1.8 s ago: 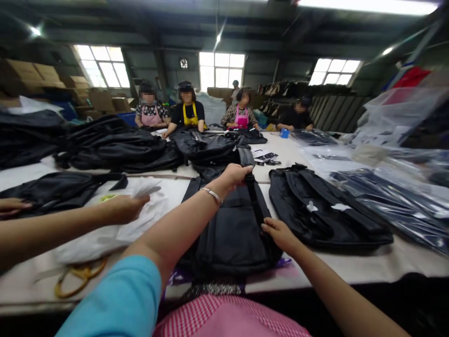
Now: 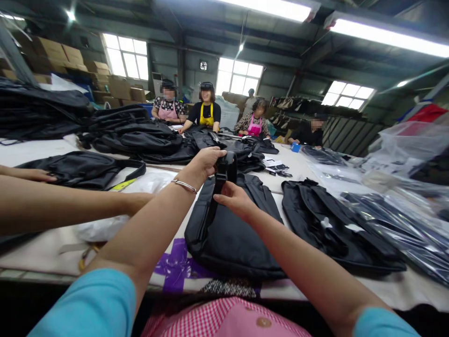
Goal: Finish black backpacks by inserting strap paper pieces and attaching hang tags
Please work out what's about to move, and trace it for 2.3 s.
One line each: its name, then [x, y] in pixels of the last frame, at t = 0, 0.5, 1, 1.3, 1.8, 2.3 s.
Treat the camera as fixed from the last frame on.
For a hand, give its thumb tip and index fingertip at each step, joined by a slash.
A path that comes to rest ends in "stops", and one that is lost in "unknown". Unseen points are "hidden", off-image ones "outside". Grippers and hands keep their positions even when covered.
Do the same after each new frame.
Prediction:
black backpack: [235, 227] [235, 225] [235, 226] [239, 216] [237, 221] [237, 223]
left hand: [227, 153]/[225, 151] [222, 155]/[221, 154] [220, 148]/[217, 141] [221, 150]/[220, 145] [225, 153]/[224, 161] [223, 164]/[221, 167]
right hand: [215, 196]/[214, 185] [213, 201]/[213, 202] [213, 208]/[210, 209] [218, 203]/[215, 184] [208, 180]/[205, 183] [218, 196]/[214, 192]

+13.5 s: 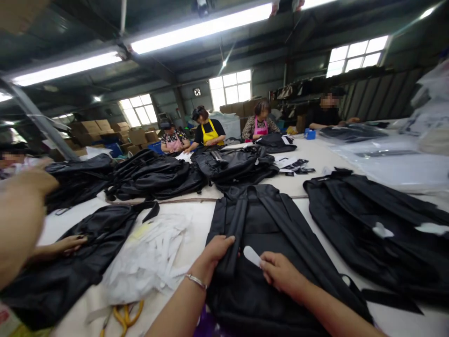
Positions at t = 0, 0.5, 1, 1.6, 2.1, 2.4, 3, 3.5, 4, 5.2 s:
black backpack: [270, 257] [266, 252] [262, 254] [263, 256] [261, 255] [261, 254] [263, 258] stops
white paper strip: [254, 257] [246, 247] [242, 247] [235, 242] [222, 233] [227, 236] [227, 234] [227, 235] stops
left hand: [237, 237]/[238, 248] [232, 230]/[233, 240] [235, 232]/[234, 242] [232, 237]/[232, 239] [233, 238]/[233, 245] [234, 240]/[235, 245] [233, 241]/[234, 241] [232, 242]/[235, 241] [232, 241]/[235, 241] [230, 242]/[235, 246]
right hand: [259, 265]/[262, 273] [248, 251]/[248, 253] [235, 231]/[236, 244] [234, 232]/[240, 239] [239, 242]/[242, 243] [241, 239]/[242, 239] [229, 234]/[231, 237] [229, 237]/[224, 234] [228, 236]/[224, 234] [221, 230]/[220, 233]

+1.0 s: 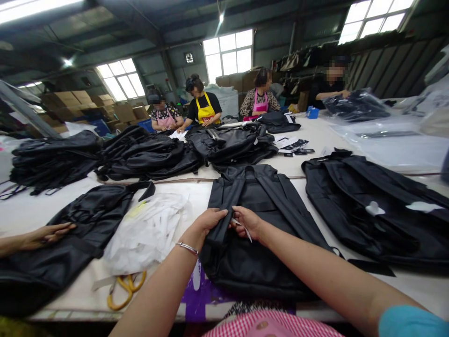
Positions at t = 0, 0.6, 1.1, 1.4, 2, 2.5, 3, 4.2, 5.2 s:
white paper strip: [239, 224] [232, 219] [218, 212] [224, 214] [224, 212] [224, 213] [224, 213] [222, 216] [230, 211]
left hand: [232, 211]/[231, 219] [229, 214]/[229, 216] [229, 215]/[229, 221] [231, 217]/[231, 222] [230, 218]/[231, 218] [228, 220]/[232, 218] [229, 218]/[232, 218] [227, 219]/[231, 222] [232, 215]/[236, 221]
right hand: [231, 209]/[232, 221] [231, 210]/[236, 216] [235, 219]/[238, 220] [238, 217]/[239, 216] [225, 212]/[228, 215] [226, 215]/[220, 212] [224, 214]/[221, 212] [218, 208]/[217, 211] [232, 213]/[235, 216]

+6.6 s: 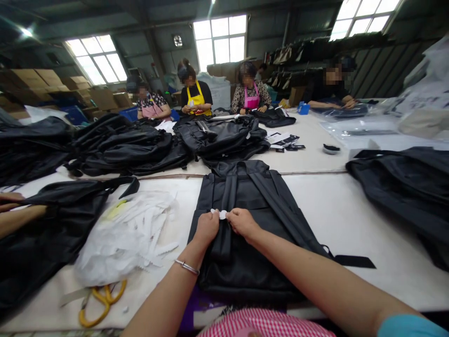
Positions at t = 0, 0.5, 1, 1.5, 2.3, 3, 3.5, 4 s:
white paper strip: [222, 214] [222, 212] [224, 215] [223, 213] [216, 205] [212, 211] stops
left hand: [217, 210]/[219, 220] [225, 212]/[224, 220] [220, 213]/[223, 221] [227, 211]/[226, 218] [217, 224]/[217, 231] [207, 223]/[211, 227] [192, 233]/[185, 228] [197, 254]/[194, 235]
right hand: [229, 214]/[231, 221] [224, 213]/[229, 218] [229, 214]/[231, 220] [227, 216]/[230, 222] [222, 207]/[222, 214] [218, 225]/[225, 229] [222, 293]/[216, 266] [265, 318]/[239, 269]

